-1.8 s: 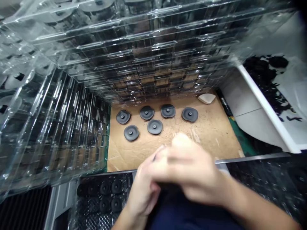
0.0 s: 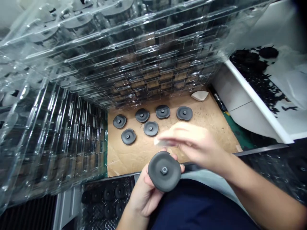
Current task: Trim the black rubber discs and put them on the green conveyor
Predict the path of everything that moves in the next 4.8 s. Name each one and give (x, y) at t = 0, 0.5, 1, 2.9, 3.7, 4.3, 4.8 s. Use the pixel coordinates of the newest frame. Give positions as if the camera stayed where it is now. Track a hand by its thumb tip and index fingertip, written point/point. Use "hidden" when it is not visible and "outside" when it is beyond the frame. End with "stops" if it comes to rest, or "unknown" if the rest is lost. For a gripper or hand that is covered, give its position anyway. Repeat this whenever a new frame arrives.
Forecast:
black rubber disc: (164, 171) (153, 175) (150, 165) (178, 189) (158, 162) (161, 162) (170, 172)
white wedge sponge: (163, 142) (176, 143) (159, 165) hidden (178, 142) (161, 181) hidden
left hand: (151, 178)/(165, 153) (148, 182)/(155, 159) (153, 182)/(145, 148) (169, 176)/(186, 168) (139, 162)/(153, 141) (165, 168)/(159, 143) unknown
right hand: (172, 143)/(160, 147) (177, 147)/(166, 143) (167, 171)/(153, 160) (171, 160)/(158, 168) (177, 145)/(171, 140) (161, 172)/(149, 173) (189, 169)/(173, 170)

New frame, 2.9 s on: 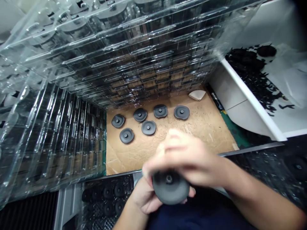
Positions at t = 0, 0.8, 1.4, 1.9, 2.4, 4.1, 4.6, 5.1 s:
black rubber disc: (170, 185) (153, 160) (156, 159) (164, 169) (174, 181) (152, 158) (153, 147) (161, 169)
white wedge sponge: hidden (175, 141) (154, 177) hidden hidden (172, 146) hidden hidden
left hand: (162, 172)/(180, 165) (135, 159)/(149, 140) (159, 165)/(155, 142) unknown
right hand: (164, 157)/(151, 165) (174, 144)/(168, 139) (154, 169)/(143, 169) (180, 165)/(165, 166) (173, 150)/(164, 154) (172, 144)/(166, 140) (154, 167)/(139, 158) (162, 149)/(149, 155)

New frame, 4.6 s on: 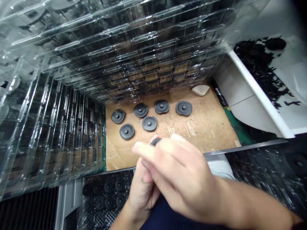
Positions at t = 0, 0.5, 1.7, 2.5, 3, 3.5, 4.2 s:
black rubber disc: (156, 142) (165, 166) (164, 174) (160, 202) (175, 207) (165, 181) (156, 143)
white wedge sponge: hidden hidden (182, 178) outside (197, 216) (177, 157) (169, 134)
left hand: (156, 164)/(156, 140) (157, 167)/(168, 148) (173, 187)/(159, 152) (173, 222)/(157, 169) (183, 229)/(162, 170) (159, 173)/(176, 160) (166, 159)/(133, 125)
right hand: (160, 165)/(142, 155) (167, 145)/(152, 151) (194, 194)/(176, 174) outside outside/(185, 215) (167, 153)/(153, 157) (180, 139)/(171, 132)

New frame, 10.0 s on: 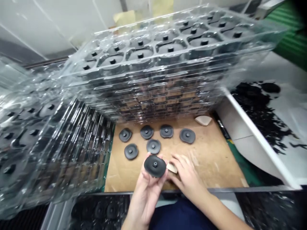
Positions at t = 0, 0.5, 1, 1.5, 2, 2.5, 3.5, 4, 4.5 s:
black rubber disc: (155, 166) (145, 164) (156, 162) (166, 167) (184, 175) (185, 184) (169, 208) (170, 205) (172, 202)
white wedge sponge: (172, 168) (171, 165) (178, 164) (165, 174) (199, 172) (176, 159) (171, 178) (168, 192) hidden
left hand: (143, 166)/(150, 153) (133, 168)/(139, 153) (150, 163)/(155, 154) (170, 172)/(167, 158) (184, 172)/(182, 158) (171, 176)/(189, 177) (170, 217)/(175, 180) unknown
right hand: (172, 172)/(169, 163) (173, 168)/(169, 162) (173, 161)/(170, 158) (171, 173)/(159, 170) (198, 174)/(186, 171) (181, 160)/(173, 162) (171, 203)/(153, 206) (173, 201)/(156, 207) (177, 181)/(162, 186)

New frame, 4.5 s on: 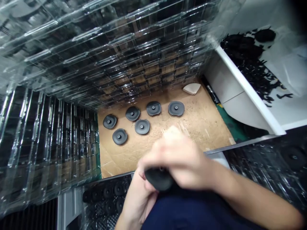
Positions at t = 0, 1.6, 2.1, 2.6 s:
white wedge sponge: hidden (161, 145) (182, 151) (161, 172)
left hand: (157, 171)/(158, 147) (148, 180)/(163, 161) (144, 182)/(165, 155) (152, 178)/(150, 149)
right hand: (161, 157)/(144, 165) (171, 149)/(156, 150) (186, 155)/(170, 146) (178, 186)/(155, 178)

